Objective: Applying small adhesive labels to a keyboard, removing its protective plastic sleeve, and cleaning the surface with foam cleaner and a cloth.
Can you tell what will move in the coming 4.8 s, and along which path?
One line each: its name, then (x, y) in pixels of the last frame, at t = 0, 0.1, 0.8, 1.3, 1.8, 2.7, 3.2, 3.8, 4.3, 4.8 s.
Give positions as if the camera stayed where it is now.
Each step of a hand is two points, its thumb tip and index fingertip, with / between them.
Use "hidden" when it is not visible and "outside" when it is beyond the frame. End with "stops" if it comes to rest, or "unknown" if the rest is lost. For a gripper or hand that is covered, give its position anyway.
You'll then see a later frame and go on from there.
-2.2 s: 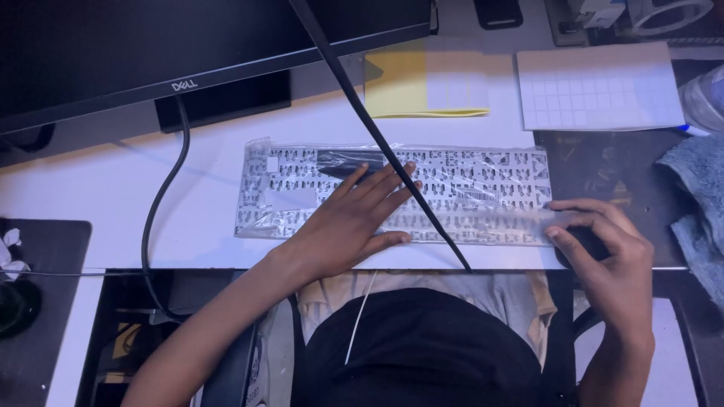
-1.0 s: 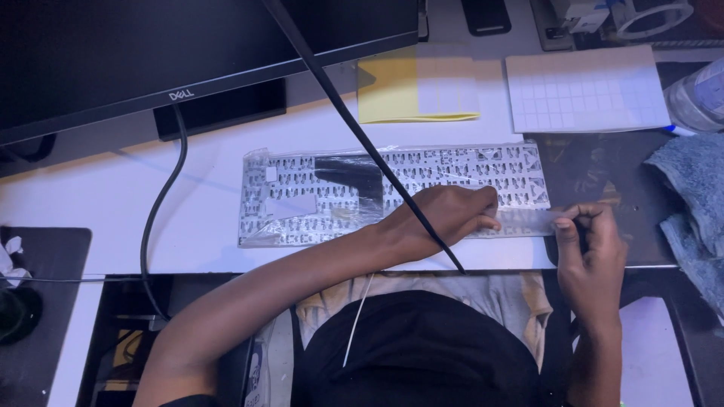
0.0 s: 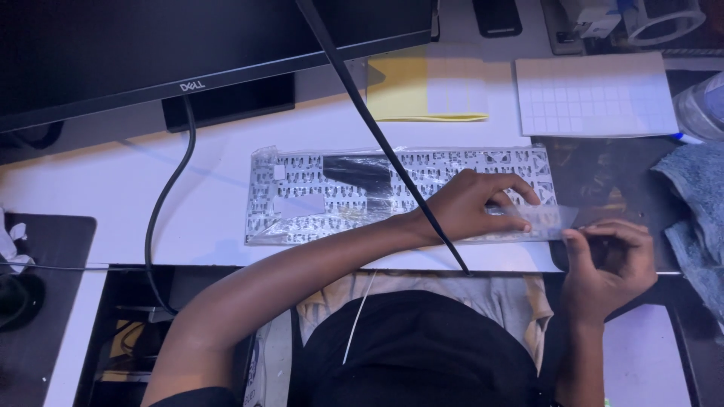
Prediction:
left hand: (526, 229)/(534, 206) (527, 231)/(537, 198) (529, 251)/(544, 205) (522, 234)/(541, 203) (525, 225)/(539, 202) (537, 235)/(533, 219) (528, 232)/(536, 221) (531, 240)/(534, 221) (518, 228)/(523, 217) (521, 208)/(523, 212)
right hand: (566, 221)/(595, 233) (547, 225)/(575, 236) (535, 230)/(559, 225) (539, 228)/(555, 230) (542, 229)/(554, 223) (545, 230)/(547, 229) (546, 230)/(546, 227) (552, 228)/(552, 231) (545, 222)/(547, 231) (540, 215)/(541, 214)

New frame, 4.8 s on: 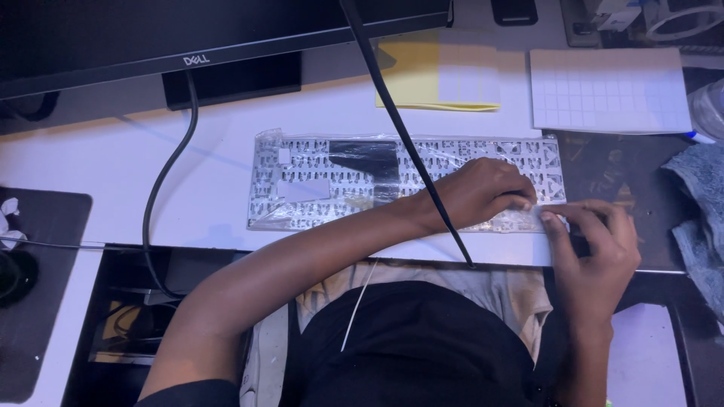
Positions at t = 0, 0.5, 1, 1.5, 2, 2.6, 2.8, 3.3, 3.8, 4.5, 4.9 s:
clear adhesive tape strip: (520, 215) (516, 214) (514, 215) (513, 213) (513, 217) (517, 215) (517, 215) (515, 215) (511, 215) (510, 216) (466, 209)
left hand: (532, 203)/(533, 207) (528, 197)/(530, 198) (528, 198)/(535, 189) (535, 199)/(530, 173) (543, 206)/(529, 203) (529, 201)/(516, 203) (531, 201)/(518, 203) (527, 205)/(519, 198) (525, 204)/(516, 192) (528, 201)/(507, 186) (475, 169)/(462, 160)
right hand: (550, 211)/(551, 210) (545, 202)/(542, 203) (546, 202)/(548, 206) (529, 207)/(539, 205) (542, 208)/(539, 208) (536, 207)/(541, 206) (537, 208)/(538, 207) stops

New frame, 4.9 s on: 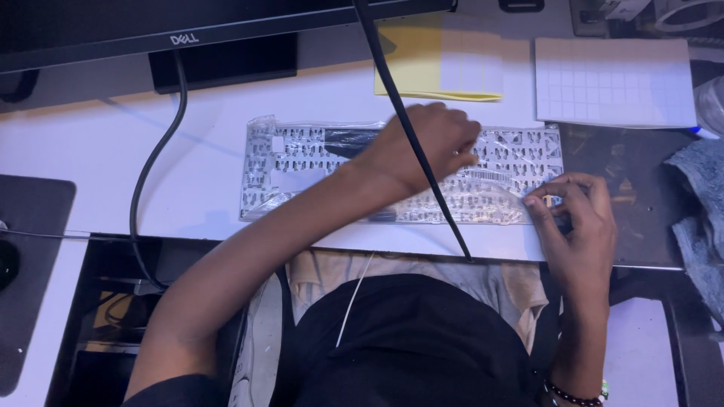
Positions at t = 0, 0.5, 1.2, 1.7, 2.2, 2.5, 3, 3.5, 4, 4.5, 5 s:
clear adhesive tape strip: (464, 201) (448, 204) (452, 202) (450, 200) (449, 201) (452, 201) (454, 202) (453, 203) (452, 203) (451, 202) (466, 202)
left hand: (474, 160)/(461, 151) (349, 183)/(343, 179) (396, 209)/(385, 197) (377, 191)/(388, 180) (389, 193)/(390, 176) (382, 196)/(409, 185) (423, 210)/(416, 170) (423, 215)/(419, 167) (425, 209)/(429, 163) (426, 211)/(429, 165) (436, 209)/(460, 181)
right hand: (532, 199)/(534, 198) (532, 199)/(533, 198) (533, 199)/(533, 200) (531, 199)/(533, 198) (530, 203)/(512, 196) (532, 199)/(525, 183) (534, 199)/(523, 187) (534, 199)/(523, 188) (526, 201)/(516, 190) (508, 188)/(501, 193) (517, 185)/(517, 185)

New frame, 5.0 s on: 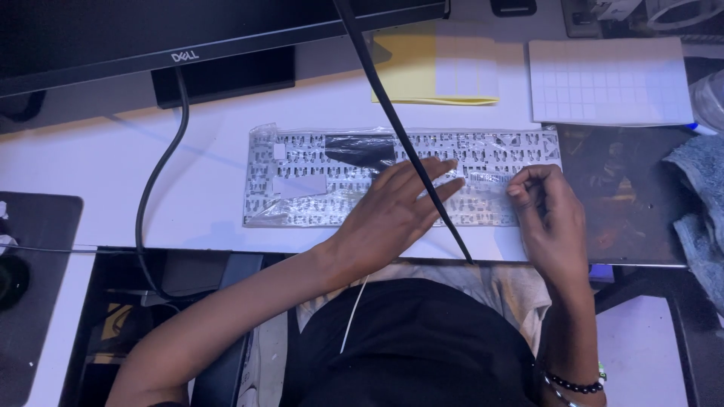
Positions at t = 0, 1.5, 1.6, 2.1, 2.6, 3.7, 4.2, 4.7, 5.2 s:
clear adhesive tape strip: (466, 205) (486, 201) (485, 201) (486, 201) (485, 205) (474, 209) (436, 209) stops
left hand: (437, 212)/(459, 183) (482, 210)/(479, 186) (480, 206)/(477, 185) (478, 201)/(464, 202) (477, 203)/(468, 200) (462, 202)/(458, 204) (362, 200)/(365, 196) (373, 207)/(369, 200) (371, 204)/(365, 197)
right hand: (516, 187)/(516, 187) (516, 186)/(513, 188) (517, 187)/(513, 187) (517, 186)/(512, 189) (515, 186)/(504, 191) (497, 193)/(493, 200) (490, 188)/(489, 200) stops

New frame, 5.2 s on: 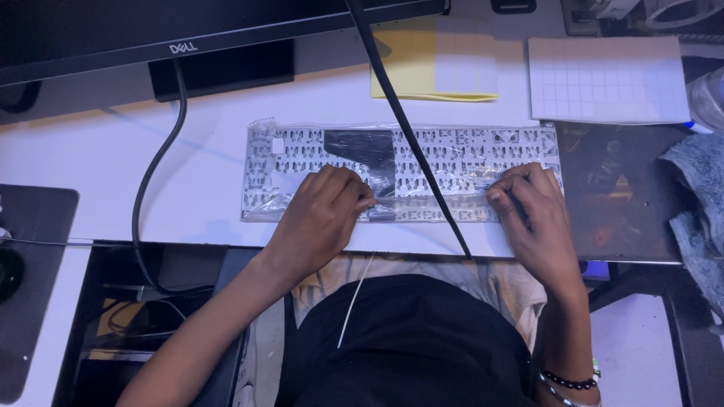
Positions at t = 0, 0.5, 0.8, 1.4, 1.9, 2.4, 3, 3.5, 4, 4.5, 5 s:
left hand: (371, 200)/(365, 192) (367, 206)/(368, 199) (370, 196)/(366, 193) (394, 195)/(383, 198) (403, 198)/(382, 198) (402, 193)/(383, 196) (403, 192)/(385, 197) (364, 199)/(365, 189) (364, 190)/(366, 190) (383, 194)/(369, 201) (384, 191)/(364, 198)

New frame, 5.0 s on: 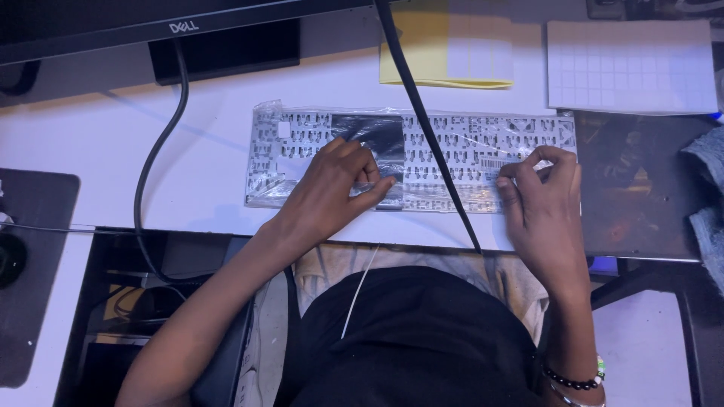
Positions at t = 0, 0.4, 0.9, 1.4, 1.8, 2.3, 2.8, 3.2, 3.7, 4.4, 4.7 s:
left hand: (391, 181)/(371, 188) (390, 183)/(377, 172) (386, 177)/(373, 155) (382, 172)/(366, 113) (379, 168)/(366, 114) (385, 182)/(372, 114) (366, 186)/(358, 180) (352, 185)/(340, 178) (349, 174)/(344, 175) (407, 243)/(436, 196) (411, 245)/(436, 192)
right hand: (503, 175)/(504, 182) (504, 177)/(506, 180) (510, 179)/(511, 149) (516, 172)/(526, 128) (519, 172)/(544, 130) (519, 170)/(536, 133) stops

